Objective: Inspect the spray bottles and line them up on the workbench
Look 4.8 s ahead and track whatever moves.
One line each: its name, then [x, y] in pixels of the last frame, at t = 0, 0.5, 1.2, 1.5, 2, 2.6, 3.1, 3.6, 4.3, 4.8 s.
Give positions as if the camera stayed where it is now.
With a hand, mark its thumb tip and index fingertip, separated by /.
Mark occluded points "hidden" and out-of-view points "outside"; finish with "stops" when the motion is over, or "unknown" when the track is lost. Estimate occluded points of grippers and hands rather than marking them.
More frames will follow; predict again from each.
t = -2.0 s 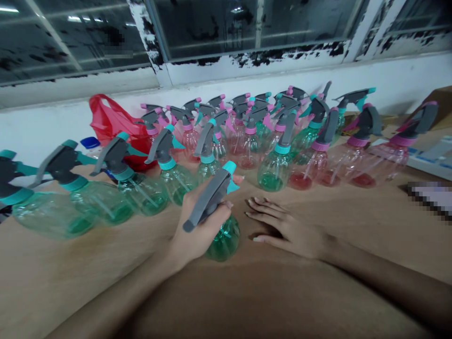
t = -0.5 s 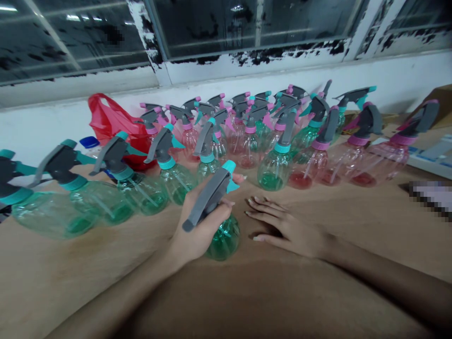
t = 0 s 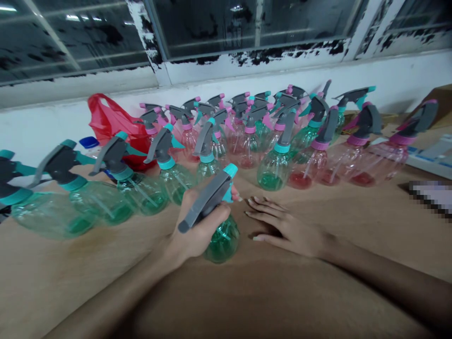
green spray bottle with grey and teal trigger: [216, 218] [218, 216] [218, 216] [218, 216] [218, 216] [217, 218] [219, 215] [218, 212] [244, 204] [253, 183]
left hand: [227, 204]/[234, 205] [227, 200]/[231, 205] [227, 199]/[232, 205] [227, 201]/[231, 206] [228, 200]/[233, 206] [228, 202]/[236, 204] [230, 198]/[234, 202] [231, 196]/[235, 193] [254, 189]/[262, 177] [262, 186]/[245, 152]
right hand: [259, 241]/[246, 213] [259, 241]/[246, 213] [258, 241]/[246, 213] [259, 241]/[246, 213] [259, 241]/[246, 213] [259, 241]/[246, 213] [258, 241]/[247, 213] [258, 241]/[247, 213] [254, 248]/[251, 204] [247, 211]/[256, 181]

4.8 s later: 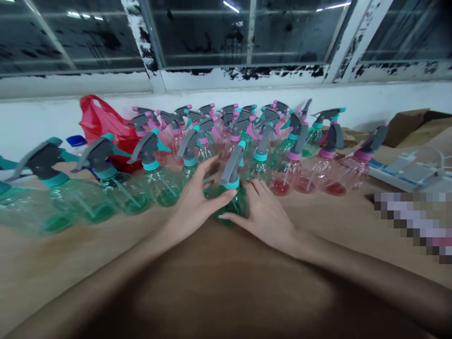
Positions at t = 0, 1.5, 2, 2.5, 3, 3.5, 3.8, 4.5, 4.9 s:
green spray bottle with grey and teal trigger: [232, 188] [225, 166] stops
green spray bottle with grey and teal trigger: [260, 163] [260, 163] [256, 165] [255, 187] [205, 234] [186, 230] stops
left hand: [235, 192]/[223, 160] [247, 203]/[243, 185] [238, 206]/[234, 190] [237, 208]/[235, 197] [225, 218]/[219, 190] [198, 218]/[212, 186] [201, 217]/[219, 188] [201, 219]/[221, 201] [198, 218]/[205, 217]
right hand: [223, 215]/[236, 187] [260, 173]/[273, 154] [252, 173]/[260, 159] [251, 202]/[260, 186] [195, 278]/[208, 224] [205, 275]/[205, 220] [232, 243]/[227, 218] [233, 238]/[230, 214] [235, 237]/[230, 214]

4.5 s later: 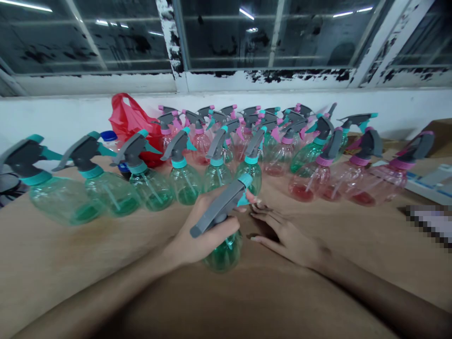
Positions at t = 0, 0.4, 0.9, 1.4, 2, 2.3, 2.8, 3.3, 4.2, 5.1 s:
left hand: [238, 218]/[259, 200] [234, 216]/[242, 215] [238, 213]/[243, 216] [236, 212]/[240, 218] [237, 212]/[242, 217] [234, 218]/[246, 217] [234, 213]/[244, 208] [236, 211]/[246, 205] [235, 210]/[242, 217] [236, 213]/[246, 211]

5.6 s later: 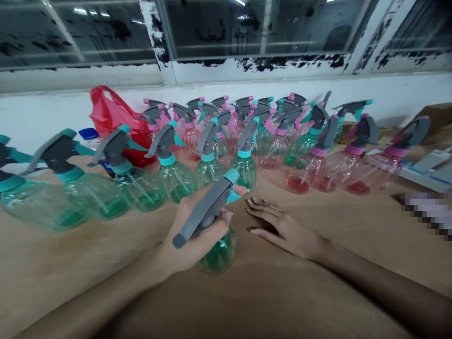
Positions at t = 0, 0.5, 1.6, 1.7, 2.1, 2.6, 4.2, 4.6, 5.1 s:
left hand: [228, 212]/[234, 216] [229, 211]/[237, 209] [226, 218]/[236, 219] [226, 218]/[237, 218] [226, 212]/[237, 208] [228, 209]/[232, 218] [228, 217]/[237, 214] [231, 211]/[241, 190] [231, 211]/[242, 190]

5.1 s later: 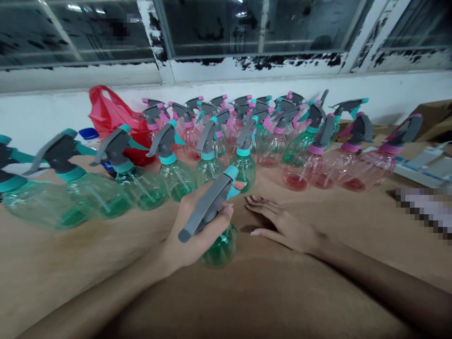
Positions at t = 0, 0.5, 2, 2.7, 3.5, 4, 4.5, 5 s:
green spray bottle with grey and teal trigger: [214, 220] hidden [286, 180] [274, 158] [278, 155] stops
pink spray bottle with grey and pink trigger: [310, 159] [310, 159] [310, 159] [310, 159] [310, 159] [310, 159] [311, 154] [321, 170]
right hand: [255, 234]/[246, 206] [249, 251]/[243, 206] [277, 202]/[286, 175] [270, 174]/[279, 154] [299, 172]/[306, 159] [309, 160]/[322, 144] [301, 160]/[312, 151] [309, 180]/[321, 170]

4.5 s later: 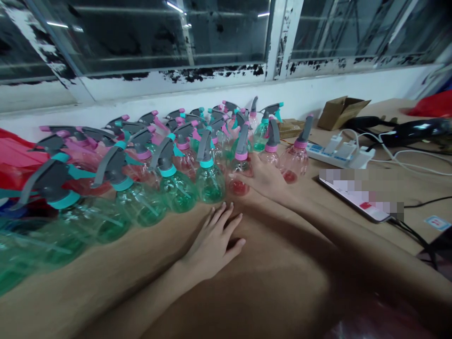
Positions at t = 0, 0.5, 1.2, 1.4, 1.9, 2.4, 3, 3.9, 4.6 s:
pink spray bottle with grey and pink trigger: [240, 166] [245, 182] [204, 243] [174, 276] [174, 274] [179, 266] [165, 274] [146, 282] [113, 295]
left hand: [243, 241]/[242, 217] [225, 229]/[234, 225] [170, 248]/[179, 245] [165, 253]/[174, 247] [147, 249]/[158, 240] [131, 243]/[160, 236] [126, 302]/[137, 248] [144, 270]/[161, 232] [145, 264]/[164, 236]
right hand: [233, 173]/[244, 161] [237, 194]/[250, 180] [191, 287]/[212, 229] outside/[186, 252] outside/[184, 249] outside/[197, 255] outside/[184, 261] outside/[175, 265] [190, 307]/[183, 254]

